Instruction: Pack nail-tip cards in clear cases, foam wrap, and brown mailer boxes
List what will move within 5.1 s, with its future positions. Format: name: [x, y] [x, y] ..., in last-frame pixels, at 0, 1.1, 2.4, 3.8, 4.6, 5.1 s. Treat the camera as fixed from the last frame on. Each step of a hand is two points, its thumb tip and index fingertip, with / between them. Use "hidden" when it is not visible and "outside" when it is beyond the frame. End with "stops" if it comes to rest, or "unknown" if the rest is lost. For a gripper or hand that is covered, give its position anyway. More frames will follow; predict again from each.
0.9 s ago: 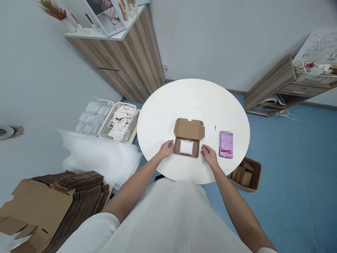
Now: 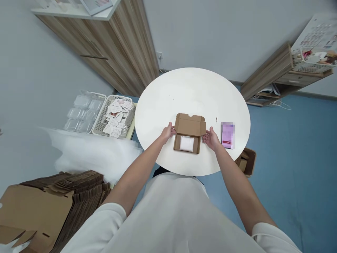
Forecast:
brown cardboard mailer box: [189, 134] [188, 138] [189, 139] [188, 134] [187, 140] [185, 143]
left hand: [170, 122]/[175, 127] [172, 130]/[178, 134] [182, 150]/[179, 134] [176, 137]/[178, 129] [178, 142]/[177, 134] [174, 151]/[171, 139]
right hand: [211, 127]/[202, 130] [207, 136]/[201, 135] [201, 152]/[201, 139] [202, 137]/[199, 131] [199, 143]/[199, 136] [197, 151]/[196, 144]

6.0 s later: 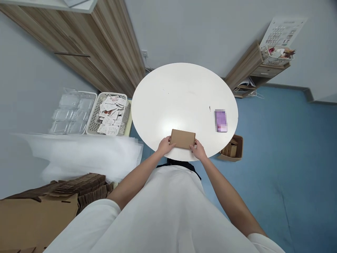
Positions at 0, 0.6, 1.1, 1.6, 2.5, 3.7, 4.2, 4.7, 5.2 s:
brown cardboard mailer box: [183, 139] [182, 140] [222, 141] [280, 147] hidden hidden hidden hidden hidden
card of dark blue nail tips: hidden hidden hidden hidden hidden hidden hidden [104, 124] [112, 121]
left hand: [175, 144]/[173, 138] [171, 135]/[172, 137] [214, 137]/[211, 134] [277, 143]/[270, 137] [202, 137]/[199, 131] [109, 140]/[109, 137] [108, 131]/[110, 132] [102, 126]/[104, 126] [102, 118]/[108, 122]
right hand: [191, 145]/[193, 138] [194, 141]/[193, 138] [232, 147]/[232, 142] [288, 158]/[292, 155] [219, 138]/[216, 134] [129, 131]/[126, 131] [117, 129]/[113, 128] [106, 125]/[109, 124] [113, 116]/[119, 116]

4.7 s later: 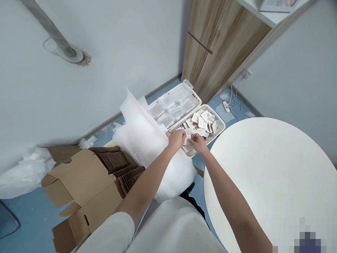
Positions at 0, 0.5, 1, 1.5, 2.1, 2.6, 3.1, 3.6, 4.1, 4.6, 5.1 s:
card of dark blue nail tips: [188, 136] [210, 157] [264, 227] outside outside outside [272, 240] [236, 185] [219, 167] [218, 166] [222, 160]
left hand: [185, 136]/[185, 137] [204, 147]/[202, 150] [262, 226]/[253, 204] outside/[280, 242] outside/[283, 243] outside/[286, 251] [264, 249]/[270, 223] [228, 188]/[232, 175] [212, 173]/[215, 165] [211, 171]/[212, 158] [213, 166]/[215, 153]
right hand: [189, 140]/[191, 139] [219, 159]/[219, 158] [273, 238]/[269, 235] outside outside outside [269, 252]/[279, 229] [237, 195]/[244, 180] [218, 174]/[222, 165] [214, 175]/[224, 168] [216, 172]/[227, 164]

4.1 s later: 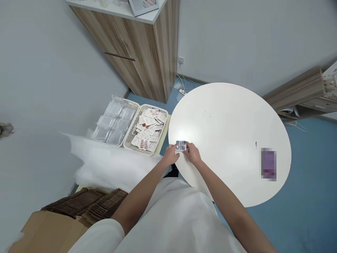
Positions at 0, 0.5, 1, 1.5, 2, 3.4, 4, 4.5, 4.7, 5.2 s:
card of dark blue nail tips: [181, 146] [180, 145] [180, 139] stops
clear hinged plastic case: hidden hidden hidden hidden hidden hidden [115, 137] [116, 139] [112, 141] [128, 169]
left hand: [178, 154]/[179, 147] [178, 153]/[175, 143] [177, 148]/[175, 137] [177, 149]/[175, 138] [177, 154]/[174, 145] [133, 186]/[132, 174] [112, 143]/[107, 140] [116, 147]/[110, 142] [113, 148]/[105, 143] [122, 174]/[112, 169]
right hand: [185, 152]/[184, 142] [181, 155]/[187, 144] [179, 151]/[187, 140] [179, 154]/[187, 141] [192, 166]/[193, 156] [142, 179]/[142, 171] [122, 140]/[123, 133] [121, 146]/[121, 137] [118, 146]/[119, 136] [137, 173]/[141, 164]

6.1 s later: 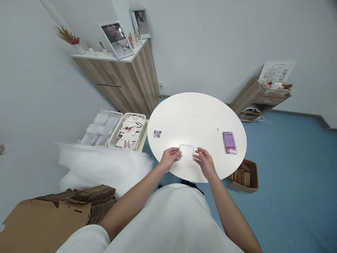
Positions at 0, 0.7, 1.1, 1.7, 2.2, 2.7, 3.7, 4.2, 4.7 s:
clear hinged plastic case: [186, 153] [207, 146] [199, 145] [198, 146] [198, 148] [198, 146] [196, 141] [194, 144] [195, 148]
left hand: [181, 153]/[179, 150] [200, 147]/[196, 141] [196, 143]/[194, 143] [194, 152]/[192, 140] [195, 158]/[194, 141] [196, 155]/[194, 139] [192, 155]/[191, 147] [190, 155]/[187, 148] [190, 158]/[189, 151]
right hand: [200, 152]/[198, 149] [210, 147]/[205, 145] [203, 153]/[207, 140] [202, 155]/[200, 147] [202, 157]/[201, 149] [201, 155]/[202, 147] [204, 136]/[198, 140] [202, 152]/[200, 148] [201, 153]/[200, 152]

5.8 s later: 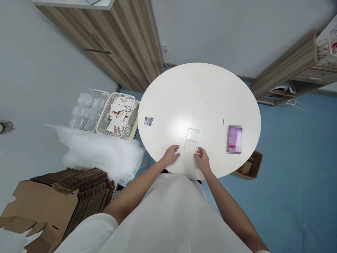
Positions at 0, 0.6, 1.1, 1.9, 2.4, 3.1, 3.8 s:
card of dark blue nail tips: [148, 121] [148, 121] [149, 122] [148, 126] [158, 140] [191, 149] [191, 147]
left hand: [179, 154]/[180, 147] [145, 142]/[146, 137] [146, 127]/[146, 115] [145, 130]/[147, 121] [154, 146]/[158, 133] [186, 155]/[190, 143] [185, 153]/[189, 140]
right hand: [196, 154]/[198, 148] [168, 146]/[173, 137] [153, 129]/[156, 120] [152, 132]/[154, 121] [163, 147]/[166, 134] [194, 157]/[196, 144] [194, 154]/[196, 142]

